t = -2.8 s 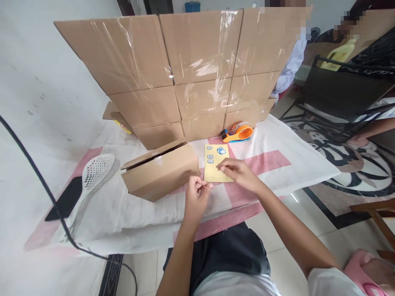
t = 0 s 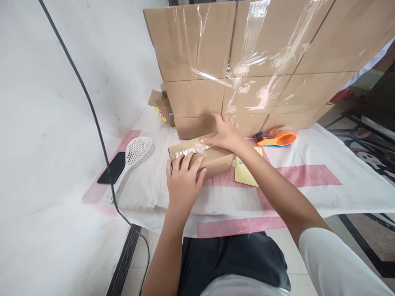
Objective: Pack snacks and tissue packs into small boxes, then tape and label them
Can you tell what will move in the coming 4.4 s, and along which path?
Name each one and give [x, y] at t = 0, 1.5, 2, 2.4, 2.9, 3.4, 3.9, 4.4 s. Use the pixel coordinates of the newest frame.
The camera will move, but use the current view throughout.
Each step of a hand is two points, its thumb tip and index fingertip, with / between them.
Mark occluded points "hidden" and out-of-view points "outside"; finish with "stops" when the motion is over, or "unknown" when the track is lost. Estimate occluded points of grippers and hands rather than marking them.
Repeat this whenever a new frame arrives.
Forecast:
small blue-bordered label: [244, 164] [244, 164] [244, 164] [244, 164] [244, 164] [244, 164] [246, 165] [253, 168]
left hand: [203, 169]/[202, 157] [217, 183]/[219, 171] [249, 171]/[243, 153] [239, 153]/[238, 148] [237, 153]/[241, 151] [238, 168]/[246, 165] [241, 166]/[245, 169] [244, 166]/[244, 163]

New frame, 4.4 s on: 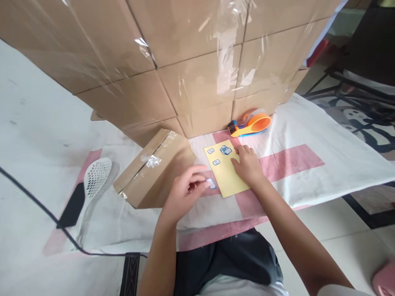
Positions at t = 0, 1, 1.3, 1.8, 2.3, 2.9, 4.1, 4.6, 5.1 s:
small brown cardboard box: [154, 169] [154, 169] [154, 169] [157, 170] [144, 175] [138, 177] [145, 180] [151, 194] [367, 148]
small blue-bordered label: [211, 183] [194, 227] [206, 216] [213, 188] [195, 172] [153, 165] [158, 175] [208, 201] hidden
left hand: [205, 179]/[206, 172] [183, 218]/[191, 226] [177, 206]/[177, 203] [143, 194]/[130, 164] [129, 206]/[106, 180] [127, 210]/[103, 186] [127, 210]/[110, 188] [139, 218]/[122, 207] [169, 215]/[171, 200]
right hand: [234, 158]/[233, 150] [198, 207]/[197, 224] [202, 206]/[203, 213] [212, 187]/[210, 187] [196, 168]/[191, 170] [160, 161]/[152, 162] [173, 190]/[156, 170] [189, 214]/[184, 159] [347, 170]/outside

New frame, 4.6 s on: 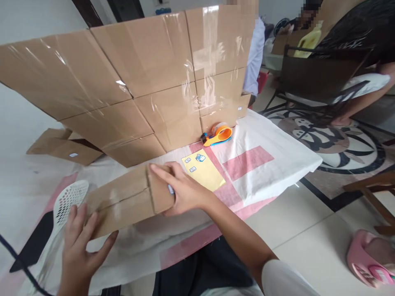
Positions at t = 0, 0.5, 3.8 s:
small brown cardboard box: [128, 200] [286, 143] [262, 112]
small blue-bordered label: [171, 189] hidden [265, 119]
left hand: [117, 231]/[99, 215] [151, 229]/[151, 211] [75, 145]/[69, 142]
right hand: [164, 214]/[155, 163] [284, 160]/[337, 146] [239, 184]/[242, 172]

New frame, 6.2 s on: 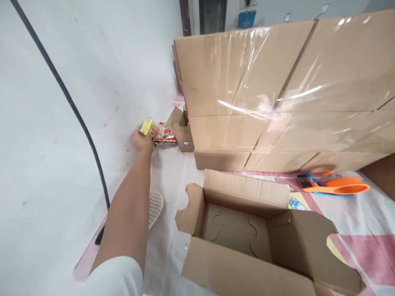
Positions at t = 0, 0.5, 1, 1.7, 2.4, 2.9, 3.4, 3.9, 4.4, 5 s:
small brown cardboard box: [253, 238] [251, 242] [248, 250] [269, 265] [261, 252] [257, 247] [257, 247] [256, 247] [255, 244] [257, 243]
yellow snack carton: [147, 129] [236, 216] [240, 234] hidden hidden hidden hidden hidden hidden hidden
left hand: [149, 135]/[145, 132] [193, 253]/[192, 232] [161, 290]/[187, 221] [223, 244]/[222, 215] [256, 274]/[249, 244] [251, 270]/[240, 241] [249, 268]/[242, 241] [249, 269]/[241, 242] [245, 267]/[243, 241] [245, 267]/[246, 242]

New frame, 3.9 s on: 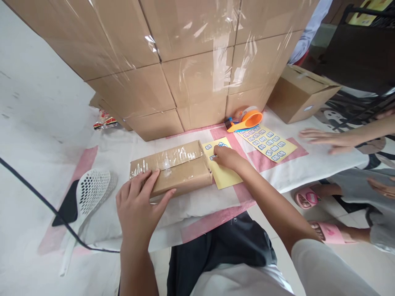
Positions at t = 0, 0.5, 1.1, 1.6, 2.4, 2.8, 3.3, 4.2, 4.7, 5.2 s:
orange and blue tape dispenser: [246, 119] [246, 119] [246, 119] [246, 119] [246, 119] [246, 119] [246, 119] [246, 119] [246, 119] [248, 130]
full yellow sheet of labels: [267, 142] [267, 142] [267, 142] [265, 148] [262, 160] [267, 150] [275, 151] stops
small blue-bordered label: hidden hidden hidden hidden hidden [250, 180] [239, 186] [205, 159] hidden hidden
left hand: [169, 186]/[157, 171] [168, 187]/[158, 170] [168, 187]/[159, 169] [166, 186]/[159, 164] [262, 180]/[266, 179] [247, 177]/[247, 178] [235, 190]/[231, 181] [182, 179]/[177, 157] [184, 178]/[178, 158] [183, 179]/[174, 165]
right hand: [214, 158]/[215, 155] [215, 157]/[215, 155] [221, 143]/[216, 141] unknown

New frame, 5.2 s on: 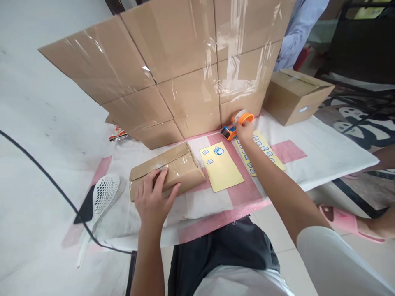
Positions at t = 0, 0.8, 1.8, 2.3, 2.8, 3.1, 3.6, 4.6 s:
small brown cardboard box: [167, 173] [161, 182] [161, 182] [161, 182] [161, 182] [161, 182] [161, 182] [164, 175]
orange and blue tape dispenser: [238, 136] [234, 171] [236, 174] [269, 168] [215, 135] stops
strip of clear tape: hidden hidden [220, 201] [210, 211] [196, 197] [190, 200] [145, 180] [156, 170]
left hand: [176, 183]/[167, 170] [222, 193]/[224, 190] [224, 204]/[214, 204] [210, 203]/[202, 208] [197, 198]/[187, 202] [192, 201]/[182, 206] [144, 203]/[138, 208] [168, 186]/[163, 173]

